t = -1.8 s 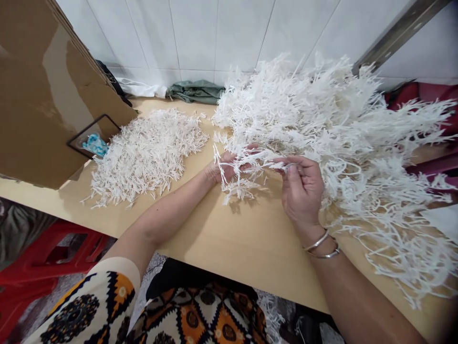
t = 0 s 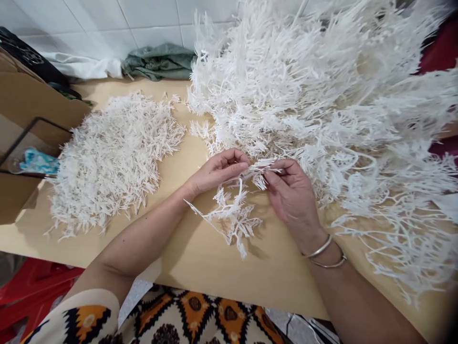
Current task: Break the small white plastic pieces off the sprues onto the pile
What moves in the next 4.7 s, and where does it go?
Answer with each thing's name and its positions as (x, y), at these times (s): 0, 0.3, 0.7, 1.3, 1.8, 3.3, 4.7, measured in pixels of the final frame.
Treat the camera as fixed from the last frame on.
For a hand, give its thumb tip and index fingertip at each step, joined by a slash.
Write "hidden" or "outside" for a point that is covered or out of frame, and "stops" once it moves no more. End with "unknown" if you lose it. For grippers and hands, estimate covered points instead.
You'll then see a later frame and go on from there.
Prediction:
white plastic branched sprue: (235, 205) (236, 206) (233, 207) (237, 209) (243, 211) (232, 247) (239, 229)
left hand: (254, 167)/(248, 168) (258, 172)/(250, 172) (246, 161)/(247, 166) (256, 179)/(251, 164) (257, 173)/(248, 170) (230, 225)/(234, 220) (227, 201)/(225, 196)
right hand: (262, 173)/(272, 170) (268, 172)/(277, 170) (266, 172)/(276, 169) (258, 175)/(264, 169) (257, 175)/(262, 169) (201, 178)/(191, 174) (202, 157)/(188, 152)

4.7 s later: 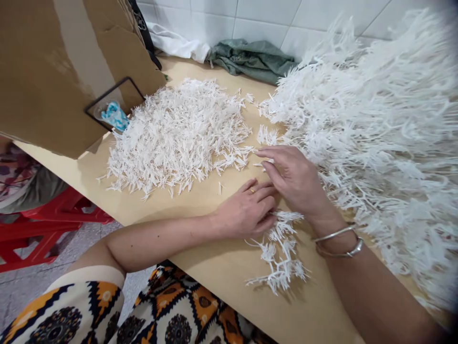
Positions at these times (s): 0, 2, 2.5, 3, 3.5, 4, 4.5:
white plastic branched sprue: (281, 250) (273, 195) (293, 232) (297, 208) (286, 174) (294, 207) (291, 212)
left hand: (276, 216)/(271, 210) (253, 172)/(247, 173) (276, 214)/(271, 211) (272, 191)/(267, 190) (268, 149)/(261, 150) (268, 187)/(264, 187) (274, 190)/(268, 189)
right hand: (266, 161)/(253, 151) (276, 147)/(261, 139) (292, 134)/(275, 132) (321, 117)/(299, 110) (310, 124)/(291, 118) (279, 150)/(270, 140) (304, 131)/(287, 134)

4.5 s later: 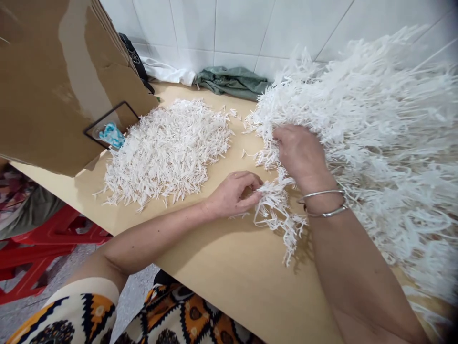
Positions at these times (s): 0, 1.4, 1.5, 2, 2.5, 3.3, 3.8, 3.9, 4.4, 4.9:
white plastic branched sprue: (279, 212) (266, 201) (258, 197) (256, 203) (272, 233) (312, 262) (296, 198) (278, 183) (285, 210) (305, 223)
left hand: (262, 193)/(257, 193) (256, 175)/(252, 179) (248, 170)/(243, 175) (256, 175)/(250, 176) (271, 205)/(263, 205) (336, 240)/(332, 237) (293, 170)/(291, 167) (270, 159)/(268, 156) (276, 183)/(266, 184) (294, 189)/(286, 182)
right hand: (282, 138)/(268, 142) (270, 185)/(268, 168) (265, 185)/(261, 170) (248, 201)/(242, 195) (282, 177)/(273, 180) (362, 155)/(332, 141) (360, 155)/(330, 141) (357, 156)/(328, 141) (341, 156)/(321, 140) (344, 158)/(322, 142)

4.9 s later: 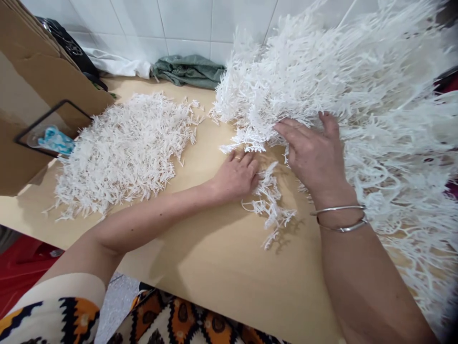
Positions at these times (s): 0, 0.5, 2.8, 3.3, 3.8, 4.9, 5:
white plastic branched sprue: (270, 203) (231, 184) (228, 194) (229, 192) (229, 192) (233, 197) (236, 198)
left hand: (257, 173)/(252, 168) (209, 157)/(206, 157) (215, 180)/(211, 182) (214, 179)/(211, 181) (212, 182)/(211, 176) (218, 185)/(214, 186) (222, 193)/(219, 192)
right hand: (292, 137)/(273, 125) (261, 156)/(253, 155) unknown

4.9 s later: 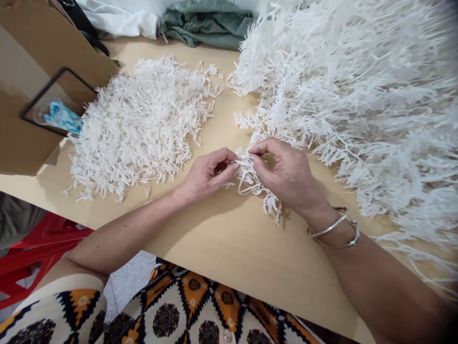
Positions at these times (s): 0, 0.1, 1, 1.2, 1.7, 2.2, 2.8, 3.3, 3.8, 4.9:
white plastic branched sprue: (258, 182) (262, 183) (261, 194) (259, 194) (258, 191) (257, 193) (262, 196) (258, 194) (262, 198) (257, 201)
left hand: (242, 168)/(236, 169) (247, 176)/(242, 176) (245, 167)/(237, 169) (244, 166)/(236, 168) (244, 166)/(236, 168) (245, 170)/(234, 172) (245, 174)/(236, 174) (246, 168)/(234, 169) (248, 178)/(237, 177) (248, 169)/(236, 171)
right hand: (254, 156)/(250, 155) (264, 148)/(264, 147) (261, 151)/(249, 134) (250, 163)/(245, 159) (249, 156)/(250, 160) (254, 157)/(259, 163) (270, 140)/(261, 137) (250, 159)/(242, 158) (265, 142)/(259, 139) (243, 158)/(247, 165)

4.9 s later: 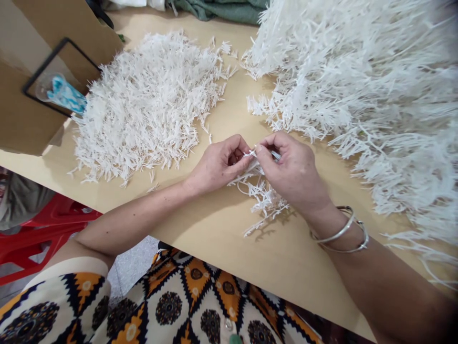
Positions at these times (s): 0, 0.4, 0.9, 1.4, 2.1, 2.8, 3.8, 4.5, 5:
white plastic branched sprue: (265, 191) (275, 194) (267, 191) (267, 185) (267, 187) (279, 188) (277, 185) (266, 172) (259, 183)
left hand: (258, 157)/(245, 159) (256, 169)/(248, 169) (256, 161)/(244, 150) (258, 157)/(247, 163) (253, 159)/(244, 165) (260, 165)/(255, 166) (260, 164)/(254, 166) (246, 141)/(242, 134) (226, 120)/(240, 141)
right hand: (254, 146)/(257, 154) (282, 133)/(280, 139) (250, 155)/(252, 154) (263, 150)/(258, 152) (266, 146)/(260, 149) (266, 142)/(254, 139) (283, 132)/(270, 122) (276, 135)/(263, 133) (268, 148)/(267, 146)

